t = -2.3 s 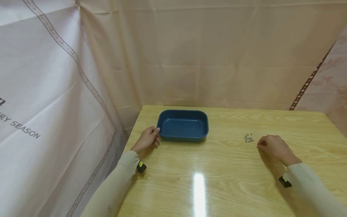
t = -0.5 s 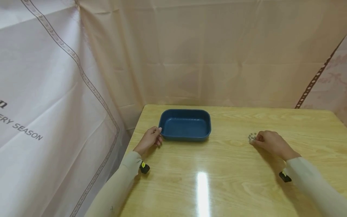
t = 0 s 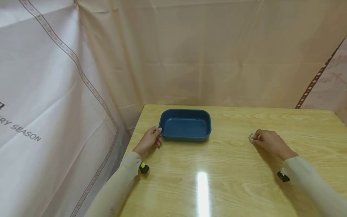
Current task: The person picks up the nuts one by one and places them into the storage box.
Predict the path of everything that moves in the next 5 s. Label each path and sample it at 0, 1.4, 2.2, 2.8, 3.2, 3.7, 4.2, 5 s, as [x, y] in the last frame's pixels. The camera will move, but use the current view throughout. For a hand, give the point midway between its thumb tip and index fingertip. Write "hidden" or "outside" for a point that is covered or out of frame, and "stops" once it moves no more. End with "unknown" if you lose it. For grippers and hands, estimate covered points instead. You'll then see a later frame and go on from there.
small metal nut: [253, 140] [252, 140] [254, 139] [250, 139] [250, 139] [248, 137] [245, 135] [228, 130]
right hand: [253, 141] [254, 144] [254, 141] [251, 138] [251, 139] [250, 138] [246, 135] [230, 131]

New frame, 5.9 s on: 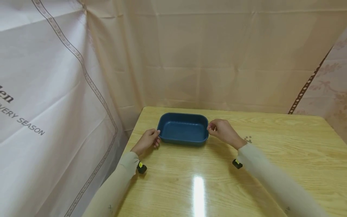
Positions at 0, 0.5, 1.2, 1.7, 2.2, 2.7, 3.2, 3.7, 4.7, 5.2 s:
small metal nut: [208, 129] [199, 129] [190, 127] [180, 130] [175, 134] [173, 135] hidden hidden hidden hidden
right hand: [209, 130] [200, 130] [189, 129] [180, 131] [175, 135] [174, 136] [174, 136] [177, 132] [192, 129] [201, 127]

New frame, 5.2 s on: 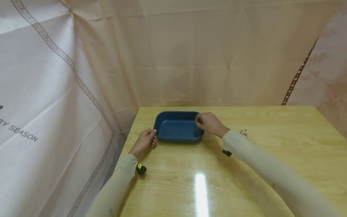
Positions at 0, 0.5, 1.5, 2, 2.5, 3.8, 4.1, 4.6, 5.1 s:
right hand: [196, 124] [207, 122] [232, 126] [242, 130] [246, 136] [246, 139] stops

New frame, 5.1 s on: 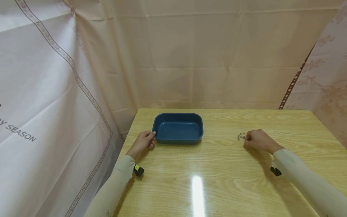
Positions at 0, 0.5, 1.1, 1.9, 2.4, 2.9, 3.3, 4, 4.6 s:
small metal nut: [245, 139] [245, 138] [244, 136] [239, 134] [233, 134] [229, 133] [225, 132] [216, 131] [206, 130]
right hand: [245, 142] [246, 140] [244, 138] [239, 136] [234, 134] [230, 133] [226, 133] [218, 131] [208, 131]

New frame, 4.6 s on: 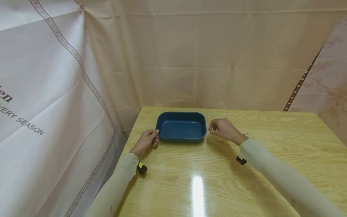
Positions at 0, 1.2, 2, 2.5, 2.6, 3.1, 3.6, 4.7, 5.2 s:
small metal nut: [209, 130] [191, 129] [179, 130] [173, 133] [171, 133] [169, 133] [167, 134] hidden hidden
right hand: [211, 130] [192, 130] [179, 132] [173, 134] [172, 134] [169, 134] [167, 134] [168, 134] [176, 131]

